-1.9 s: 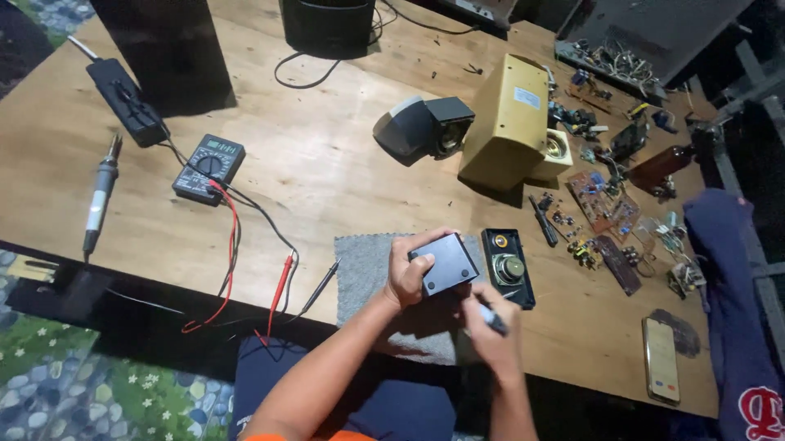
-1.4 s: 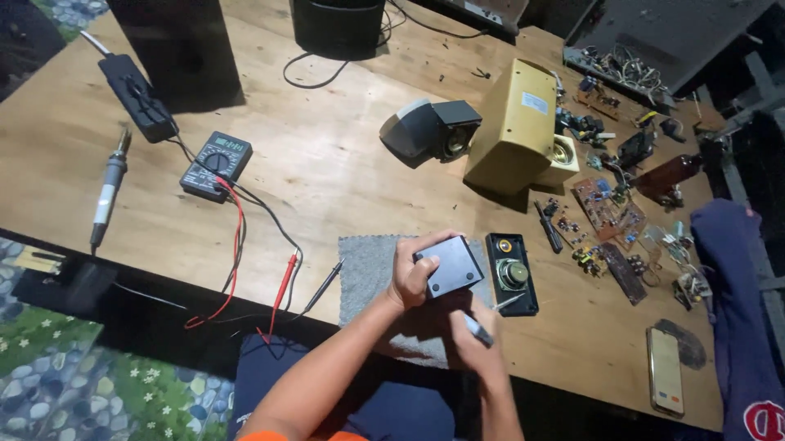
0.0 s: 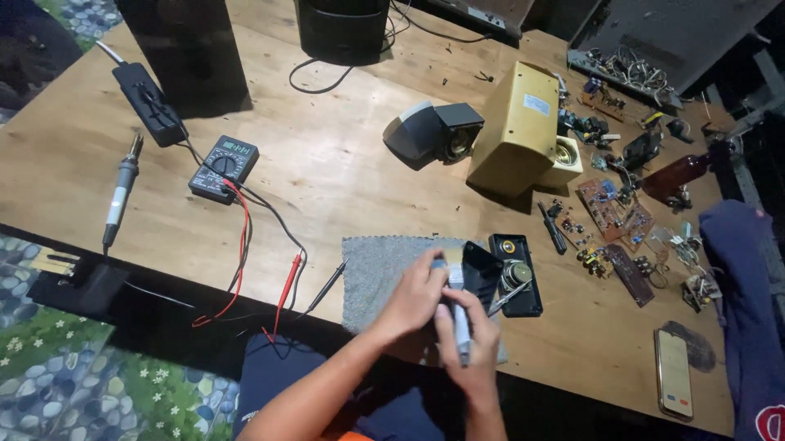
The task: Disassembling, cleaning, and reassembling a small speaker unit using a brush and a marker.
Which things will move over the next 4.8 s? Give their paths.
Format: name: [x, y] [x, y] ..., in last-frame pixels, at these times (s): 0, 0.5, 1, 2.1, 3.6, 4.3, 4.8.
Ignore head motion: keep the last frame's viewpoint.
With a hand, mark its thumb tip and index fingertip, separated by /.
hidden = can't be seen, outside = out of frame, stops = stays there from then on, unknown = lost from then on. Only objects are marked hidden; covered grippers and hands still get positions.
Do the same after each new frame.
black speaker enclosure: [469, 279] [466, 283] [447, 265] [447, 266] [430, 274] [429, 276] [410, 296]
small paintbrush: [459, 306] [457, 301] [452, 311] [456, 331] [463, 337] [472, 327] [449, 337]
left hand: [441, 266]/[449, 259] [441, 241]/[439, 255] [410, 206]/[435, 225] [439, 251]/[446, 231] [410, 272]/[430, 247] [411, 276]/[430, 248] [384, 300]/[418, 260]
right hand: [442, 310]/[443, 293] [426, 313]/[444, 298] [430, 318]/[434, 326] [442, 305]/[436, 315] [450, 308]/[439, 321] [449, 304]/[437, 321] [442, 321]/[441, 339]

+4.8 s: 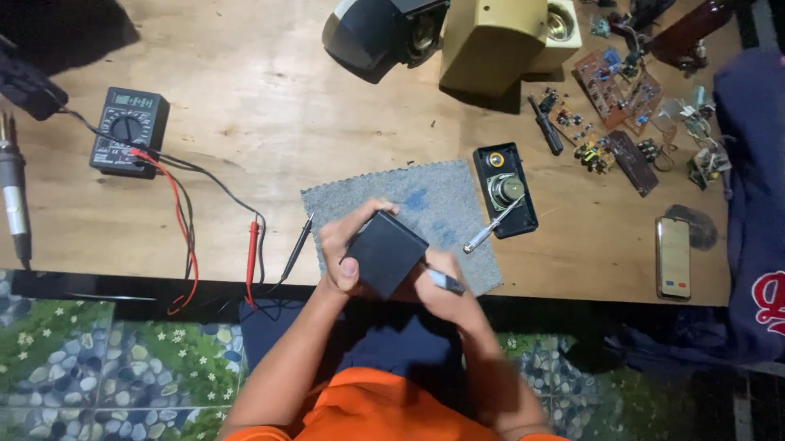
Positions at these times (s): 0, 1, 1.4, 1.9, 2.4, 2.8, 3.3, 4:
black speaker enclosure: [385, 254] [382, 241] [310, 223] [316, 221] [313, 215] [314, 217] [318, 210] [321, 203]
small paintbrush: [439, 278] [474, 261] [462, 227] stops
gray cleaning cloth: [411, 220] [411, 220] [411, 220] [397, 232] [386, 229] [399, 221] stops
speaker front panel with driver: [505, 189] [505, 189] [505, 189] [505, 189] [505, 189] [502, 169] [510, 184] [578, 177]
clear-handled screwdriver: [493, 224] [493, 224] [493, 224] [493, 224] [493, 224] [500, 226] [507, 228] [565, 242]
left hand: [355, 268]/[389, 207] [352, 251]/[385, 197] [252, 236]/[299, 173] [285, 224]/[303, 187] [256, 225]/[302, 168] [258, 227]/[302, 170] [268, 214]/[305, 168] [269, 214]/[317, 170]
right hand: [429, 263]/[431, 283] [466, 250]/[444, 256] [437, 276]/[448, 215] [421, 188]/[428, 154] [427, 229]/[419, 218] [461, 192]/[465, 172] [493, 211]/[528, 175] [565, 205]/[595, 188]

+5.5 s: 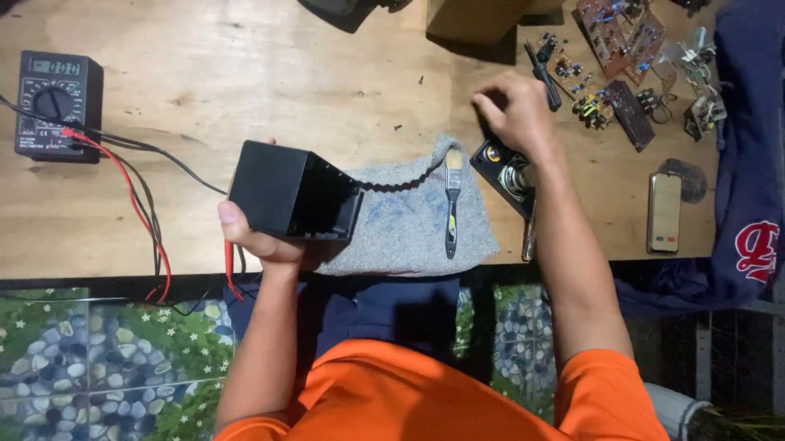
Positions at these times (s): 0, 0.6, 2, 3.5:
black speaker enclosure: [294, 194] [293, 194] [304, 96] [302, 95]
clear-handled screwdriver: [530, 233] [530, 233] [530, 233] [576, 203]
left hand: [222, 206]/[267, 151] [218, 207]/[266, 150] [242, 180]/[210, 142] [403, 215]/[369, 176]
right hand: [475, 97]/[476, 94] [420, 84]/[414, 75] [341, 145]/[357, 69] [552, 202]/[570, 194]

